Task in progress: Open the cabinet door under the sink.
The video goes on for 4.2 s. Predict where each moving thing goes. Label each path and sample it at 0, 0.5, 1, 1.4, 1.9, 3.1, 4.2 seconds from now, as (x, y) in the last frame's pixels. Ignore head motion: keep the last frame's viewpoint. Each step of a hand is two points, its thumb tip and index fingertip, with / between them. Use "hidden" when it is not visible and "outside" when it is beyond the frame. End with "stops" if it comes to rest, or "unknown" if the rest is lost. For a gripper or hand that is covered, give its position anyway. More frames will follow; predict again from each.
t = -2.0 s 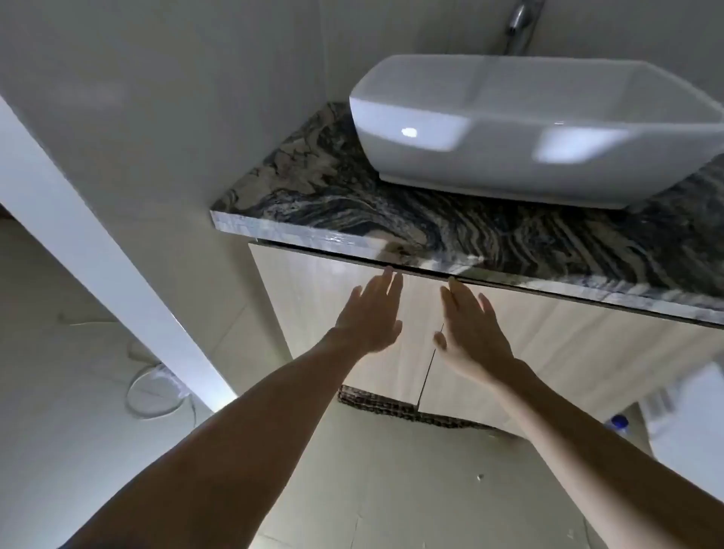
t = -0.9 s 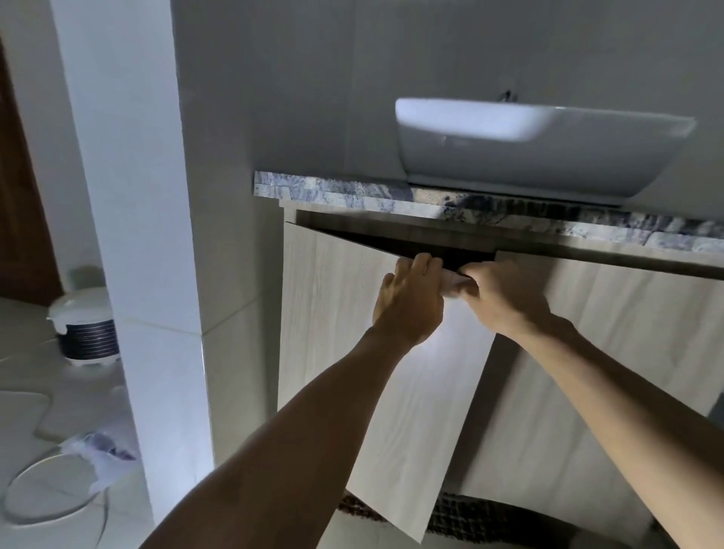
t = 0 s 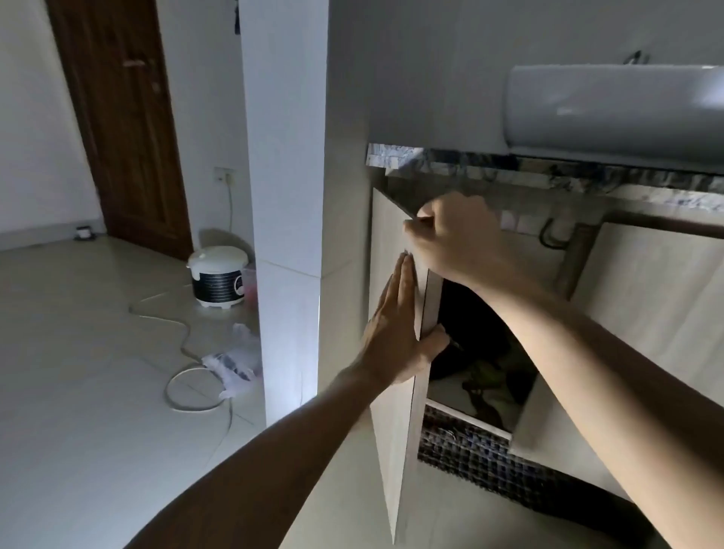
light wood cabinet door: (396, 362) (338, 343) (331, 341) (359, 393) stops
light wood cabinet door: (639, 357) (639, 357) (639, 357) (639, 357) (639, 357) (711, 453) outside
left hand: (446, 328)/(413, 251) (310, 298)/(303, 292) (293, 270)/(235, 231) (428, 287)/(424, 274) (586, 302)/(556, 284) (693, 409)/(679, 404) outside
right hand: (407, 217)/(429, 236) (279, 254)/(297, 239) (318, 269)/(328, 230) (473, 273)/(489, 236) (626, 275)/(650, 234) outside unknown

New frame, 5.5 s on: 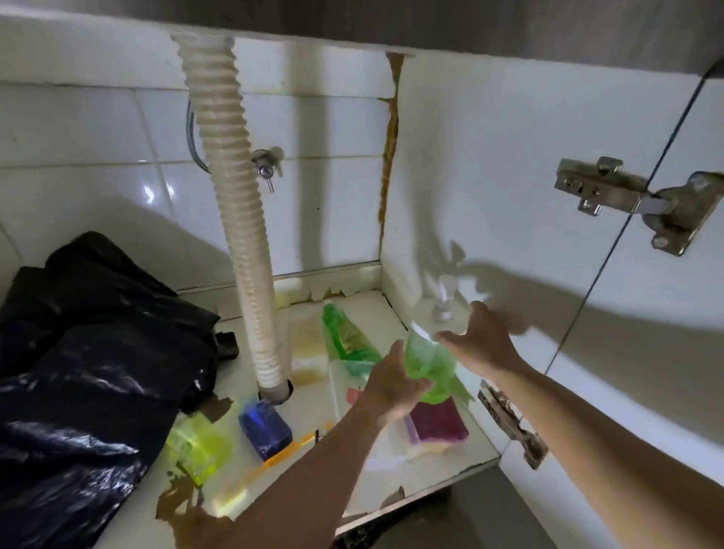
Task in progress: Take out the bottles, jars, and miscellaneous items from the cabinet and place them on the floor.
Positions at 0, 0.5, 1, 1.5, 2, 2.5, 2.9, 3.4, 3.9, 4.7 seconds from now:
large green soap pump bottle: (433, 351) (433, 352) (471, 369) outside outside outside outside stops
green dish soap bottle: (351, 342) (351, 342) (351, 342) (351, 342) (351, 342) (351, 342) (351, 342) (351, 342) (351, 342) (371, 335)
left hand: (429, 380)/(408, 343) (429, 368)/(414, 330) (462, 399)/(428, 328) outside outside outside outside (311, 380)/(299, 349) (319, 358)/(301, 335) (328, 347)/(276, 338)
right hand: (437, 334)/(464, 316) (408, 329)/(434, 307) (454, 367)/(471, 301) outside outside outside outside (397, 365)/(400, 356) (363, 345)/(368, 348) (375, 344)/(393, 338)

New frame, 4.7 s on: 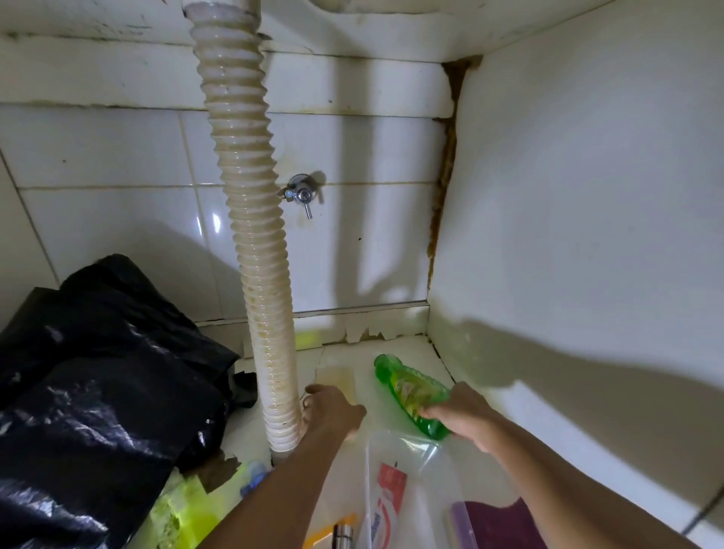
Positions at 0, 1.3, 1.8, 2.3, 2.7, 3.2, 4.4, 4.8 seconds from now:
green dish soap bottle: (414, 396) hidden outside outside outside outside hidden outside
pale yellow square pump bottle: (336, 391) hidden outside outside outside outside outside outside
small lime-yellow bottle: (181, 515) (181, 515) (181, 515) (181, 515) (181, 515) (181, 515) (171, 504) (215, 500)
small blue bottle: (256, 478) (256, 478) (256, 478) (256, 478) (256, 478) (256, 478) (263, 492) outside

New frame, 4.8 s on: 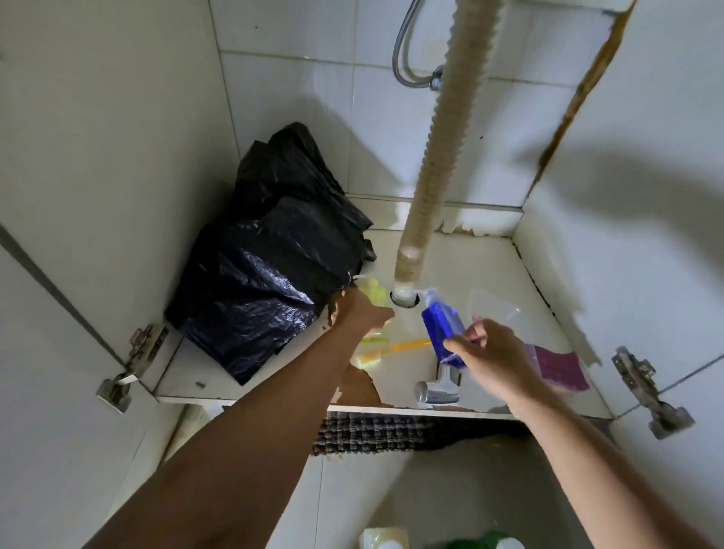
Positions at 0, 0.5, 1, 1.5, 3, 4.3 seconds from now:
small lime-yellow bottle: (372, 303) outside outside outside hidden outside
small blue bottle: (445, 331) outside outside outside hidden outside
transparent plastic box: (498, 320) (498, 320) (498, 320) (498, 320) (494, 341) (553, 530)
purple sponge: (557, 369) (557, 369) (557, 369) (557, 369) (557, 369) (632, 472)
left hand: (392, 311)/(353, 292) outside outside outside (506, 370)/(472, 368) outside
right hand: (447, 340)/(457, 349) outside outside outside (576, 411)/(574, 381) (688, 482)/(679, 463)

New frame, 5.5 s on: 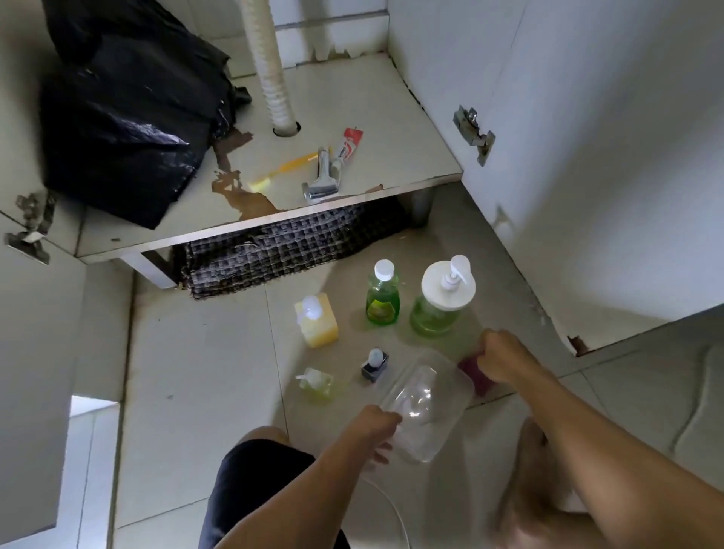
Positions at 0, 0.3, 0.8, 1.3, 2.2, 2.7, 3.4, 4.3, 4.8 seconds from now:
transparent plastic box: (425, 403) (435, 414) stops
purple sponge: (475, 374) (500, 356) stops
orange toothbrush: (285, 170) (285, 170) (285, 170) (289, 155) (326, 255) (338, 408) (360, 442) (379, 423) (379, 423)
silver razor: (322, 178) (322, 178) (322, 178) (339, 188) (368, 253) (390, 440) (395, 450) (381, 404) (381, 404)
red and white toothpaste tube: (345, 151) (345, 151) (345, 151) (338, 148) (403, 220) (400, 320) (398, 411) hidden hidden
left hand: (401, 420)/(389, 423) (375, 326)/(376, 336) (272, 162)/(275, 149) (264, 172)/(271, 171) (321, 275)/(323, 277) (329, 432)/(328, 440) (356, 469)/(351, 471) (332, 397)/(330, 402) (149, 187)/(138, 179)
right hand: (480, 360)/(482, 358) (417, 317)/(433, 325) (331, 157)/(353, 157) (330, 165)/(341, 163) (387, 218)/(426, 238) (377, 404)/(418, 403) (390, 424)/(406, 416) (386, 359)/(387, 357) (262, 210)/(263, 209)

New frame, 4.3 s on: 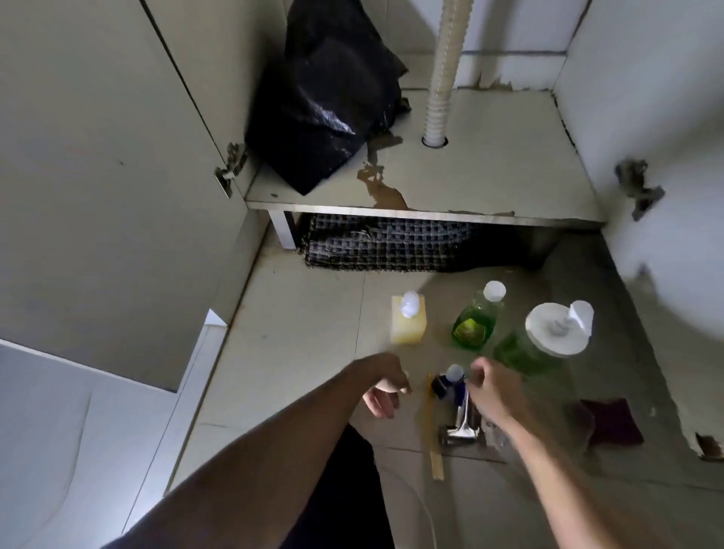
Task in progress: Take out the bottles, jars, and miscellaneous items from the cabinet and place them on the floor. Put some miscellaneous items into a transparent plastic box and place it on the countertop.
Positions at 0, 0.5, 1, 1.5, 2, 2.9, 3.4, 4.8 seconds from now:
black plastic bag: (325, 96) (325, 96) (329, 95) (347, 123) (373, 160) (300, 389) (291, 393) (300, 395)
left hand: (406, 387)/(401, 392) (320, 158)/(312, 150) (328, 53)/(281, 39) (334, 112)/(328, 115) (371, 158)/(359, 160) (283, 392)/(276, 394) (288, 395)/(255, 391) (448, 338)/(442, 313)
right hand: (468, 374)/(469, 372) (402, 201)/(403, 201) (354, 117)/(371, 126) (347, 92)/(363, 114) (384, 141)/(392, 145) (317, 371)/(339, 356) (334, 394)/(347, 372) (525, 289)/(518, 286)

